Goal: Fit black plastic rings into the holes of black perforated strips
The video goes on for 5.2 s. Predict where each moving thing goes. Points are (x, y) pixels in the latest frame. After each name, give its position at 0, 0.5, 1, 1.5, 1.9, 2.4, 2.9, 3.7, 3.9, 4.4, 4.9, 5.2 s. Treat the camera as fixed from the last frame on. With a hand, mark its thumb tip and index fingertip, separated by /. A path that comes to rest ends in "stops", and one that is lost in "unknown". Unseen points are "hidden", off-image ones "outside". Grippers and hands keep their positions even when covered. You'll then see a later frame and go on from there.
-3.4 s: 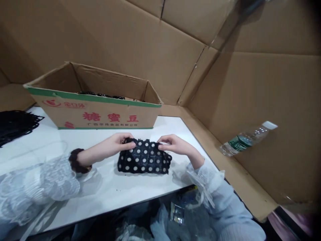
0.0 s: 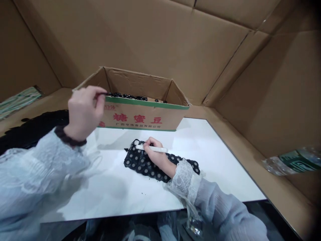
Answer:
white pen-like tool: (152, 149) (153, 149) (156, 148) (151, 156) (154, 149) (155, 149) (152, 152) (149, 157) (152, 152) (153, 151) (149, 154) (151, 154)
left hand: (106, 98)/(105, 93) (135, 146)/(132, 149) (135, 146)/(133, 152) (133, 146)/(131, 151) (136, 148)/(132, 143) (120, 121)/(119, 122) (130, 142)/(130, 140) (134, 152)/(129, 157) (134, 151)/(130, 156) (133, 150)/(130, 153) (134, 151)/(131, 156) (134, 152)/(131, 149)
right hand: (146, 145)/(150, 149) (147, 146)/(150, 149) (149, 145)/(153, 149) (143, 150)/(146, 152) (146, 144)/(151, 149) (148, 145)/(152, 148) (144, 150)/(147, 155) (141, 152)/(145, 156) (143, 149)/(148, 153) (145, 146)/(148, 153) (141, 149)/(147, 154) (142, 149)/(147, 155)

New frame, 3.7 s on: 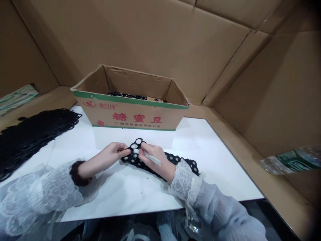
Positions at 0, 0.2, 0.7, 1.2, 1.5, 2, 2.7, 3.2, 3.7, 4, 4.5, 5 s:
white pen-like tool: (148, 156) (151, 151) (153, 150) (149, 154) (150, 153) (150, 151) (167, 142) (151, 151) (146, 157) (148, 155) (156, 146) (158, 144)
small black ring: hidden hidden hidden hidden (130, 148) (102, 81) hidden hidden hidden hidden hidden hidden
left hand: (133, 151)/(129, 156) (133, 150)/(129, 155) (132, 150)/(130, 152) (133, 150)/(130, 155) (133, 151)/(130, 148) (102, 85)/(102, 82) (136, 146)/(133, 150) (132, 149)/(129, 154) (128, 148)/(124, 156) (127, 148)/(127, 150) (110, 84)/(106, 76) (139, 142)/(140, 142)
right hand: (141, 151)/(145, 155) (142, 148)/(147, 152) (145, 145)/(147, 152) (141, 148)/(146, 154) (141, 149)/(147, 154) (143, 149)/(147, 154) (156, 137)/(159, 144) (142, 146)/(144, 153) (138, 151)/(144, 157) (140, 150)/(144, 156) (149, 142)/(153, 148) (150, 139)/(152, 147)

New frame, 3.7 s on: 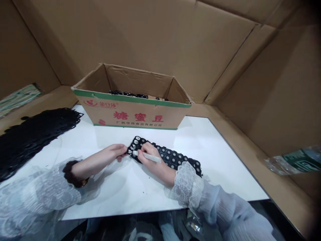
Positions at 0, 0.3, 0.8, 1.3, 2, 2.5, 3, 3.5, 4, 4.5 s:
white pen-like tool: (147, 157) (150, 154) (158, 146) (160, 143) (156, 149) (160, 145) (164, 144) (166, 143) (166, 144) (157, 146)
small black ring: hidden hidden hidden hidden hidden hidden hidden (137, 137) (136, 131) (139, 138)
left hand: (130, 148)/(126, 156) (129, 147)/(128, 150) (111, 83)/(107, 74) (141, 142)/(142, 142) (141, 140)/(136, 136) (141, 139)/(136, 135) (141, 138)/(143, 137) (137, 139)/(138, 138) (139, 132)/(137, 130) (140, 136)/(139, 137)
right hand: (140, 151)/(145, 157) (142, 150)/(146, 156) (151, 141)/(154, 148) (152, 139)/(154, 146) (149, 143)/(153, 150) (152, 140)/(156, 149) (155, 135)/(159, 144) (157, 135)/(160, 145) (158, 135)/(162, 144) (148, 140)/(150, 152)

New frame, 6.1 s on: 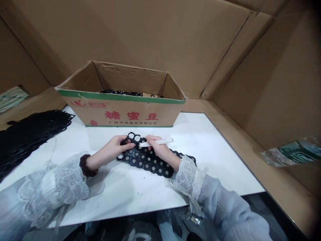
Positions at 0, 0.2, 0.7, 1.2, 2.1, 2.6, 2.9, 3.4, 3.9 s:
white pen-like tool: (156, 143) (154, 143) (150, 146) (152, 146) (151, 149) (151, 149) (147, 153) (150, 149) (149, 151)
small black ring: hidden hidden hidden hidden hidden hidden hidden (129, 150) (81, 76)
left hand: (137, 145)/(132, 147) (136, 144)/(130, 147) (136, 144)/(135, 147) (136, 147)/(132, 143) (117, 110)/(114, 110) (133, 149)/(130, 152) (132, 149)/(130, 153) (131, 152)/(128, 153) (78, 82)/(74, 80)
right hand: (147, 139)/(151, 148) (145, 139)/(148, 148) (142, 141)/(145, 149) (141, 139)/(145, 150) (142, 148)/(146, 157) (141, 144)/(145, 154) (139, 147)/(143, 155) (140, 145)/(144, 156) (139, 148)/(143, 156)

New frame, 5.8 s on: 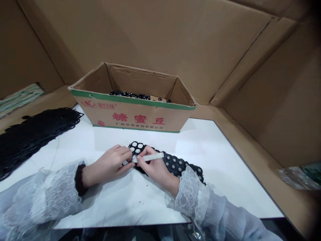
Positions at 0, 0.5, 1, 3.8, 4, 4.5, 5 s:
black perforated strip: (164, 166) (162, 166) (162, 170) (158, 168) (160, 172) stops
white pen-like tool: (148, 158) (149, 158) (161, 147) (167, 145) (164, 148) (159, 155) (160, 154)
left hand: (132, 162)/(129, 163) (99, 99)/(98, 95) (143, 145)/(147, 142) unknown
right hand: (139, 156)/(142, 159) (140, 158)/(144, 159) (154, 144)/(160, 150) (157, 142)/(162, 148) (157, 143)/(161, 149) (150, 151)/(155, 158) (150, 147)/(155, 155)

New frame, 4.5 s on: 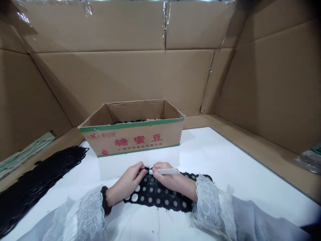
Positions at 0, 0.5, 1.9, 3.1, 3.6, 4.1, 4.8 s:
black perforated strip: (168, 191) (168, 190) (165, 192) (156, 193) (156, 196) stops
white pen-like tool: (165, 171) (164, 169) (165, 169) (164, 167) (159, 182) (163, 165) (167, 138)
left hand: (147, 169)/(143, 175) (144, 168)/(144, 167) (147, 176)/(146, 177) (145, 169)/(147, 166) (141, 166)/(140, 159) (143, 170)/(146, 166) (139, 164)/(141, 161)
right hand: (154, 169)/(161, 175) (153, 164)/(160, 171) (156, 172)/(159, 178) (152, 154)/(155, 165) (145, 164)/(143, 160) (151, 153)/(151, 159) (156, 127)/(154, 129)

